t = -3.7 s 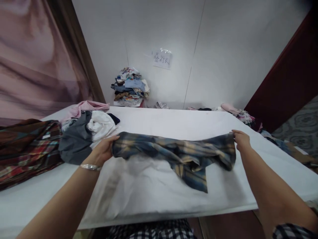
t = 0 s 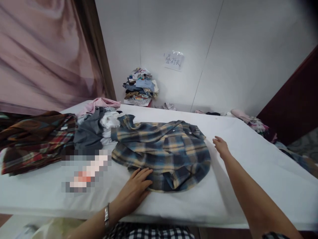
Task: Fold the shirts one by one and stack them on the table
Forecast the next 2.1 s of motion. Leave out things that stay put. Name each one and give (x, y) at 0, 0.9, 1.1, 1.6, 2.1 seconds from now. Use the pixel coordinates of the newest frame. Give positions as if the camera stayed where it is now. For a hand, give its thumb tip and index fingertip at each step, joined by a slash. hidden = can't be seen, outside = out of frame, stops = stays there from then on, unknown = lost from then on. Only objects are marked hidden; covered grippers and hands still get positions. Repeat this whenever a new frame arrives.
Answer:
blue and yellow plaid shirt: (164, 153) (160, 146) (161, 146) (167, 148) (177, 146)
left hand: (148, 194)/(155, 187) (141, 141)/(139, 138) (148, 133)/(145, 128) (157, 119)/(156, 121) (172, 128)/(172, 125)
right hand: (213, 141)/(212, 138) (196, 131)/(201, 130) (194, 134)/(197, 130) (218, 132)/(217, 130) (224, 145)/(223, 143)

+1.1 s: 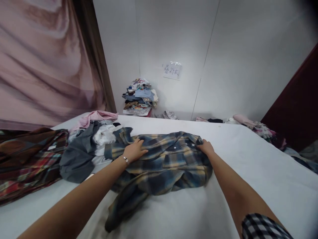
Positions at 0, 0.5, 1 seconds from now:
blue and yellow plaid shirt: (161, 163) (168, 164) (179, 163)
left hand: (147, 148)/(144, 142) (156, 132)/(155, 133) (173, 142)/(173, 137)
right hand: (198, 146)/(201, 142) (225, 143)/(224, 141) (234, 160)/(232, 157)

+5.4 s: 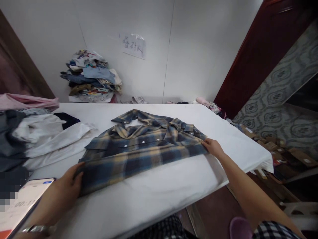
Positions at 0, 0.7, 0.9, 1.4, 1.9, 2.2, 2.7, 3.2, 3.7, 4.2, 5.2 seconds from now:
blue and yellow plaid shirt: (147, 147) (145, 147) (146, 148) (145, 146) (144, 147) (148, 145) (150, 143) (159, 143) (153, 145) (153, 143) (145, 144)
right hand: (202, 142)/(203, 146) (180, 156)/(176, 153) (180, 150)/(175, 149) (163, 139)/(161, 140) (171, 149)/(166, 146) (184, 144)/(183, 138) (184, 144)/(183, 140) (189, 142)/(188, 136) (194, 143)/(190, 140) (195, 143)/(191, 140) (201, 145)/(198, 143)

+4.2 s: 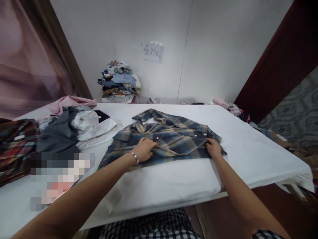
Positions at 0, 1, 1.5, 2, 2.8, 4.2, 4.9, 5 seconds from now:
blue and yellow plaid shirt: (165, 139) (159, 138) (156, 140) (157, 140) (164, 142) (164, 144) (162, 148) (162, 147)
left hand: (151, 152)/(157, 145) (133, 150)/(137, 150) unknown
right hand: (207, 143)/(203, 140) (213, 145)/(210, 143) (223, 146)/(219, 145) (178, 154)/(178, 142) (164, 152)/(164, 144) (168, 127)/(165, 129) (145, 113)/(144, 112) unknown

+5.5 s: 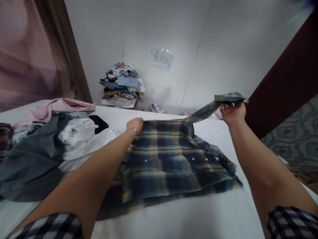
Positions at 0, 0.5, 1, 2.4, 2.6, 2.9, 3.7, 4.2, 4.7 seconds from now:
blue and yellow plaid shirt: (171, 163) (172, 168) (176, 176) (165, 170) (159, 170) (163, 168) (166, 171) (164, 171) (161, 171)
left hand: (142, 122)/(143, 123) (145, 127)/(140, 123) (131, 156)/(132, 159) (149, 142)/(149, 140) (146, 141)/(146, 136) (138, 135)/(140, 128) (129, 140)/(130, 129) (133, 141)/(130, 136) (180, 161)/(183, 159)
right hand: (238, 99)/(230, 98) (266, 118)/(258, 116) (285, 154)/(277, 150) unknown

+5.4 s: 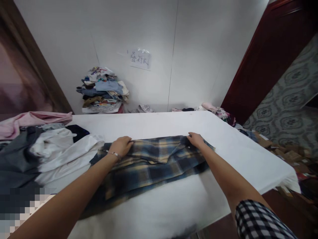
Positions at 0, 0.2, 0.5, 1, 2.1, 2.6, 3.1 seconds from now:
blue and yellow plaid shirt: (152, 163) (151, 165) (154, 165) (156, 165) (157, 164) (159, 164) (157, 165)
left hand: (132, 143)/(133, 143) (117, 147)/(116, 145) (112, 147)/(105, 149) (108, 144)/(107, 150) (114, 131)/(112, 131) (105, 158)/(103, 153) (109, 149)/(108, 150)
right hand: (187, 137)/(186, 135) (188, 137)/(186, 138) (188, 137)/(186, 136) (154, 155)/(152, 154) (154, 154)/(153, 156) (154, 152)/(151, 153) (150, 153)/(149, 146)

